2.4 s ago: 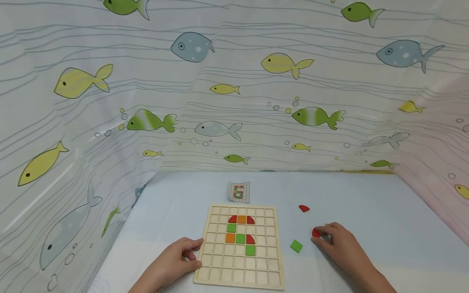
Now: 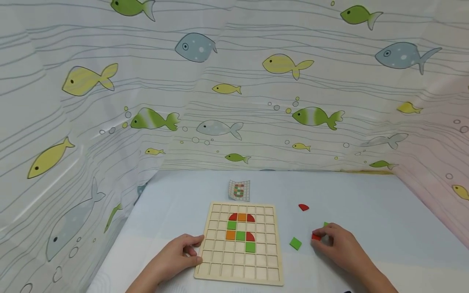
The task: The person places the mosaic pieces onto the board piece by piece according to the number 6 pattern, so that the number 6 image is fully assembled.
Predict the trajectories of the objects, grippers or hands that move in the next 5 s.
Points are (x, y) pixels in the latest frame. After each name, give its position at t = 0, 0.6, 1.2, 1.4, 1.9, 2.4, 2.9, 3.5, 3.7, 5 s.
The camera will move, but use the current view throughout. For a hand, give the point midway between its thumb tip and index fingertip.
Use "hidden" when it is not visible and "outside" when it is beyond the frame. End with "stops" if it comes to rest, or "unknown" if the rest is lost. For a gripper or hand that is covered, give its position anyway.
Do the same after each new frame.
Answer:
red quarter-circle mosaic piece: (317, 237) (300, 238) (277, 244) (270, 247) (257, 253) (251, 257) stops
right hand: (309, 240) (293, 243) (269, 249) (264, 250) (250, 258) (242, 262) (241, 262) (242, 263) (241, 262) (274, 244)

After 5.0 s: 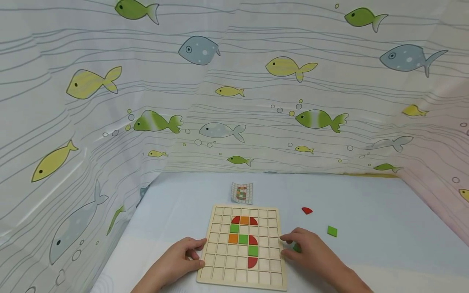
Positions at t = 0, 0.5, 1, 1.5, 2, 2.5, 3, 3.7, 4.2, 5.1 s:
green square mosaic piece: (298, 247) (300, 247) (300, 247) (299, 248) (292, 247) (277, 251) (266, 253) (247, 258) (242, 261) (241, 262)
right hand: (277, 248) (291, 249) (295, 250) (294, 251) (286, 252) (271, 255) (260, 258) (241, 263) (236, 266) (232, 265)

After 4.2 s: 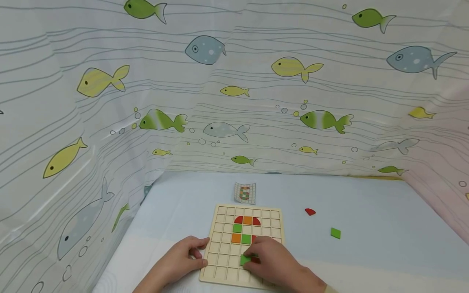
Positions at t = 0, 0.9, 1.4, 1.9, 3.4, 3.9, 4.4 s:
right hand: (239, 265) (236, 264) (244, 256) (259, 238) (304, 218) stops

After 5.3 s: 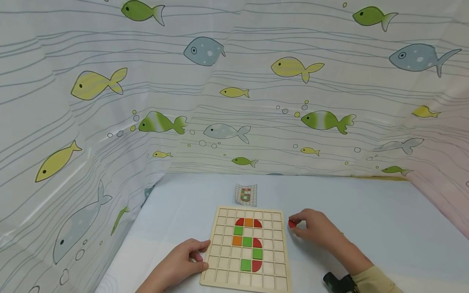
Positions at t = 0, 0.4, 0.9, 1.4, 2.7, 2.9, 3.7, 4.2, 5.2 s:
red quarter-circle mosaic piece: (292, 224) (279, 231) (260, 242) (243, 250) (235, 263) stops
right hand: (287, 227) (274, 235) (254, 244) (236, 253) (229, 268) (234, 264) (272, 240) (297, 237) (325, 232)

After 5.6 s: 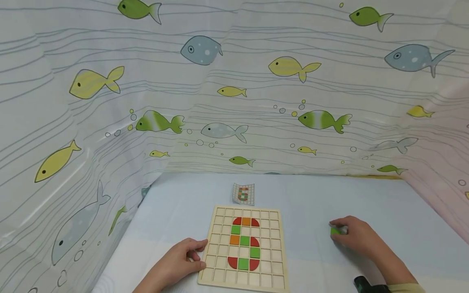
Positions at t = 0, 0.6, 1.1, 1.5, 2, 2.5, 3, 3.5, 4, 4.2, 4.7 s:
green square mosaic piece: (336, 231) (334, 231) (322, 230) (307, 227) (292, 230) (279, 235) (265, 238) (253, 242) (239, 249) (235, 250) (233, 250)
right hand: (328, 233) (328, 235) (316, 235) (301, 233) (286, 234) (273, 238) (259, 242) (245, 247) (232, 252) (228, 254) (226, 255)

